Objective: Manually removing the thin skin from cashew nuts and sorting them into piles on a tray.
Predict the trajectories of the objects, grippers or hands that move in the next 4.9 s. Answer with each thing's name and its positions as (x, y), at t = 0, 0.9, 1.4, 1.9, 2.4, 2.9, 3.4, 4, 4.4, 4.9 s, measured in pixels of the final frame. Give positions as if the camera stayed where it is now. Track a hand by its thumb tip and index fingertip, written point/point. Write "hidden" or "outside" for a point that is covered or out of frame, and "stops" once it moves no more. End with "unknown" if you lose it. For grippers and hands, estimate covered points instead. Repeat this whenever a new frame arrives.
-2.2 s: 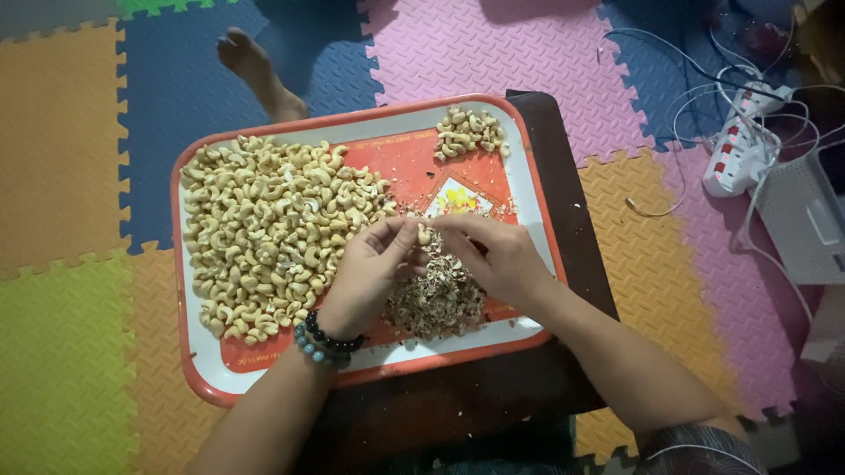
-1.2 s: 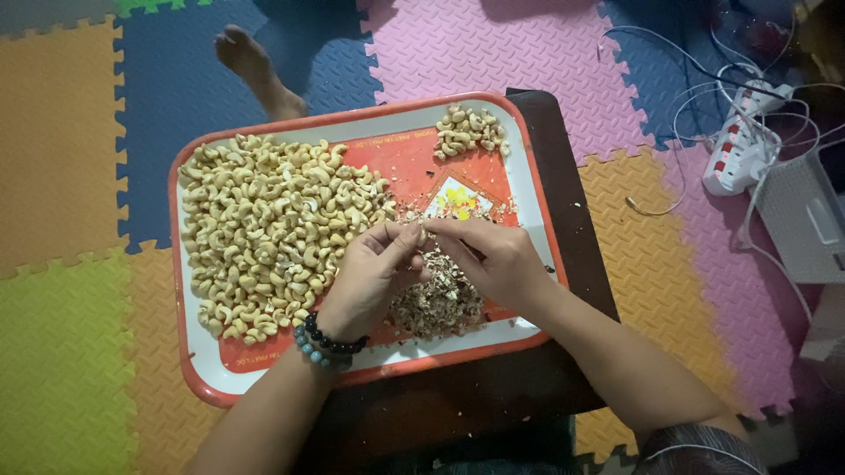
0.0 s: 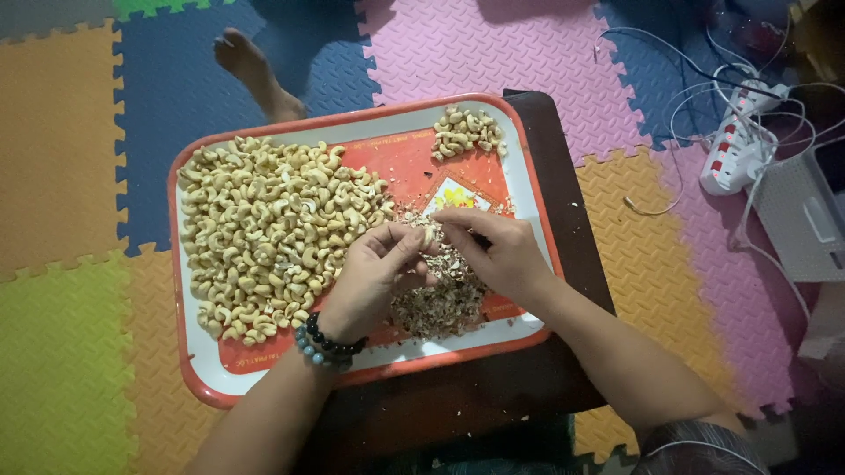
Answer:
small dark peeling knife: (482, 240) (480, 245) (476, 247) (480, 245) (490, 244) (492, 221) (548, 181) (547, 195) (548, 218) (502, 230)
cashew nut: hidden hidden hidden hidden hidden hidden hidden hidden (507, 211) (438, 240)
left hand: (422, 228)/(425, 239) (423, 241)/(420, 213) (427, 245)/(419, 214) (426, 245)/(420, 219) (426, 243)/(425, 231) (419, 229)/(427, 234) (366, 204)/(371, 185) (420, 236)/(423, 210) (422, 234)/(426, 216) (430, 246)/(441, 232)
right hand: (449, 225)/(436, 211) (446, 227)/(431, 215) (445, 236)/(431, 219) (448, 230)/(436, 216) (446, 228)/(431, 219) (464, 207)/(451, 190) (504, 147)/(487, 114) (500, 176)/(491, 135) (497, 218)/(484, 181) (444, 246)/(431, 212)

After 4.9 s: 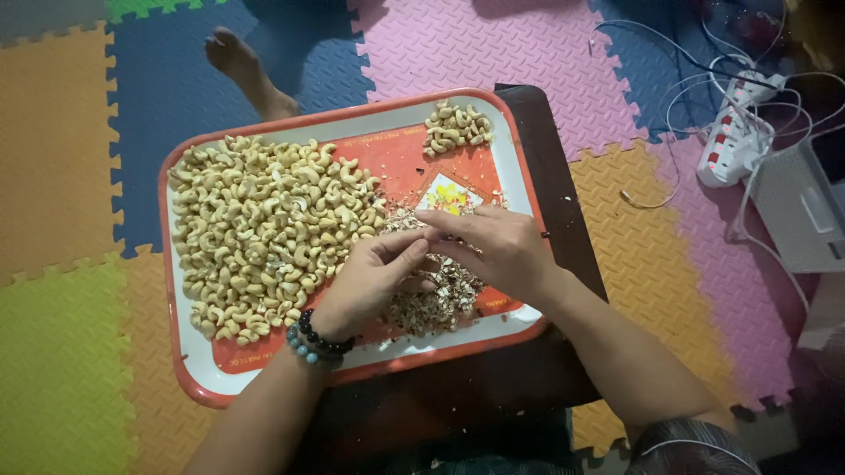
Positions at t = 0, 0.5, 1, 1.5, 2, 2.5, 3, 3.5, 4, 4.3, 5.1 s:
small dark peeling knife: (494, 227) (470, 242) stops
cashew nut: (430, 237) (413, 217) (418, 222) (419, 227) (418, 227) (420, 226) (423, 227) (418, 227) (418, 227) (420, 232) (416, 223)
left hand: (423, 244)/(434, 230) (403, 224)/(410, 207) (412, 230)/(416, 208) (417, 236)/(419, 221) (415, 235)/(418, 220) (416, 235)/(419, 221) (418, 232)/(423, 219) (417, 235)/(418, 214) (418, 237)/(417, 221) (421, 238)/(422, 223) (410, 229)/(416, 209)
right hand: (437, 244)/(423, 209) (438, 237)/(420, 204) (437, 234)/(421, 205) (433, 234)/(416, 214) (434, 238)/(420, 215) (436, 232)/(420, 218) (438, 227)/(422, 213) (434, 235)/(418, 216) stops

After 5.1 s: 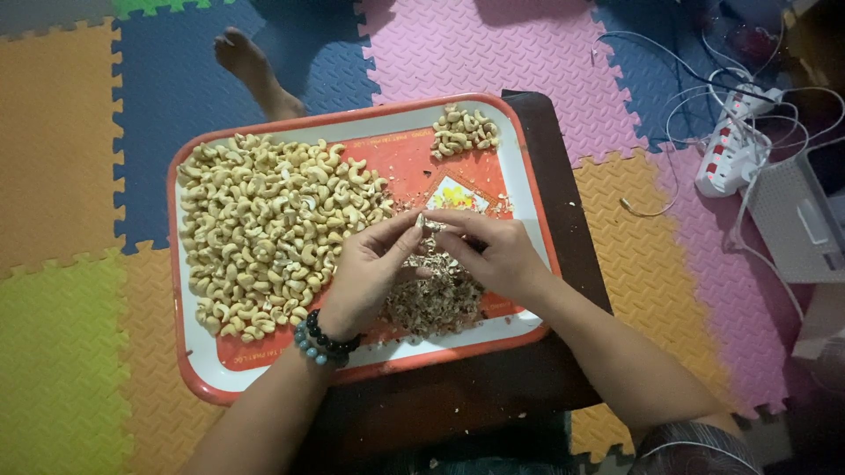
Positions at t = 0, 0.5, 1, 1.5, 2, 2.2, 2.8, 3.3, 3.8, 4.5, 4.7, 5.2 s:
left hand: (415, 227)/(421, 208) (421, 237)/(422, 217) (422, 235)/(421, 217) (420, 233)/(424, 217) (418, 231)/(419, 209) (416, 234)/(421, 215) (417, 230)/(422, 216) (425, 238)/(430, 225) (420, 240)/(423, 227) (419, 234)/(425, 219) stops

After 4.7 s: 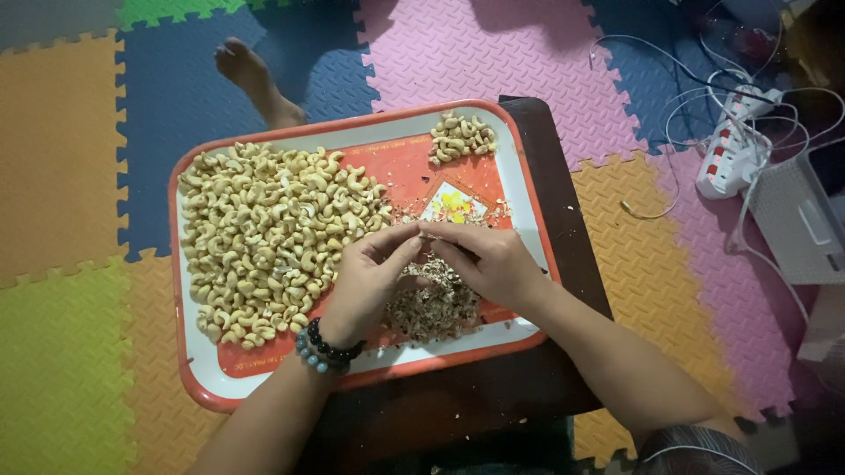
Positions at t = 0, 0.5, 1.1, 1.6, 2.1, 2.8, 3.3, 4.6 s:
small dark peeling knife: (471, 253) (479, 243) (548, 174) (519, 201) (481, 232) (470, 246) stops
cashew nut: hidden hidden hidden hidden (405, 224) (421, 230) stops
left hand: (419, 240)/(424, 223) (413, 234)/(426, 224) (366, 208)/(342, 170) (413, 234)/(414, 209) (396, 217)/(402, 206) (418, 236)/(418, 219) stops
right hand: (439, 243)/(424, 225) (446, 231)/(434, 213) (501, 147)/(492, 111) (469, 194)/(469, 172) (459, 217)/(439, 192) (436, 235)/(424, 216) stops

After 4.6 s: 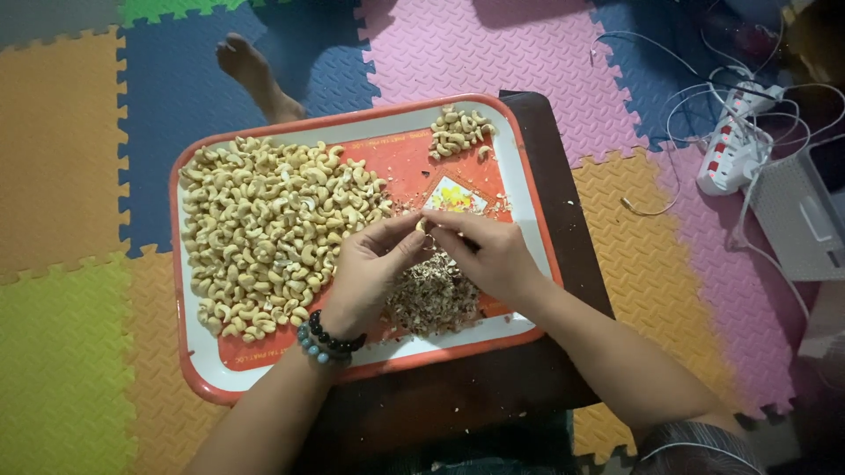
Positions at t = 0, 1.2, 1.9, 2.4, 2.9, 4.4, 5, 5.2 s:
small dark peeling knife: (471, 241) (474, 240) (475, 240) (494, 212) (536, 178) (488, 219) stops
cashew nut: (483, 152) (483, 152) (483, 152) (483, 152) hidden (435, 236) stops
left hand: (419, 235)/(418, 215) (409, 220)/(420, 222) (410, 222)/(421, 227) (404, 217)/(411, 220) (369, 207)/(354, 180) (433, 245)/(433, 240) stops
right hand: (437, 230)/(423, 210) (437, 233)/(424, 210) (441, 229)/(430, 212) (463, 196)/(456, 180) (487, 155)/(469, 134) (435, 241)/(442, 190) (440, 246)/(448, 199) (445, 245)/(451, 193)

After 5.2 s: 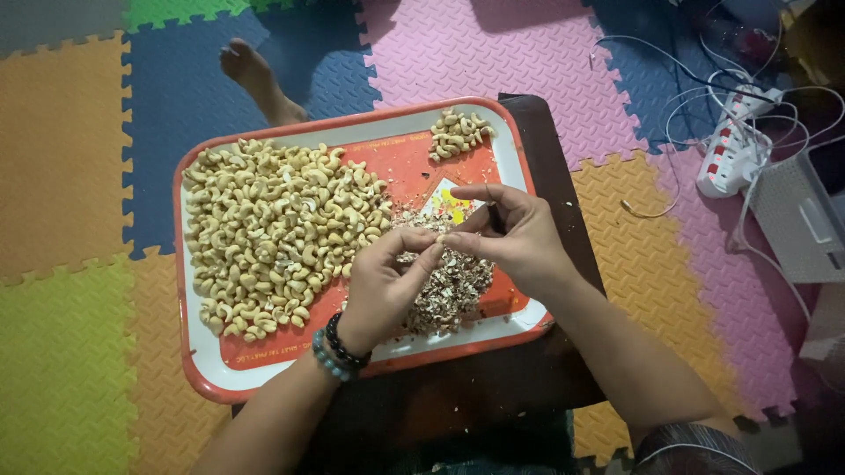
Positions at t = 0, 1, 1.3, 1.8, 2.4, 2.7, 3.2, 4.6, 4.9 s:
small dark peeling knife: (494, 218) (482, 233) (497, 217) (477, 242) stops
cashew nut: (440, 239) (437, 241) (438, 238) (428, 230) (423, 229) stops
left hand: (438, 247)/(435, 246) (434, 248)/(441, 241) (435, 246)/(437, 233) (428, 239)/(422, 225) (422, 238)/(422, 216) (419, 236)/(419, 214) (418, 237)/(421, 216) (416, 237)/(418, 215) (413, 234)/(415, 213)
right hand: (445, 245)/(451, 194) (441, 242)/(437, 212) (463, 211)/(454, 175) (442, 237)/(430, 214) (444, 241)/(430, 220) (441, 245)/(427, 225) (440, 247)/(426, 231) (441, 241)/(429, 232) (438, 244)/(426, 222)

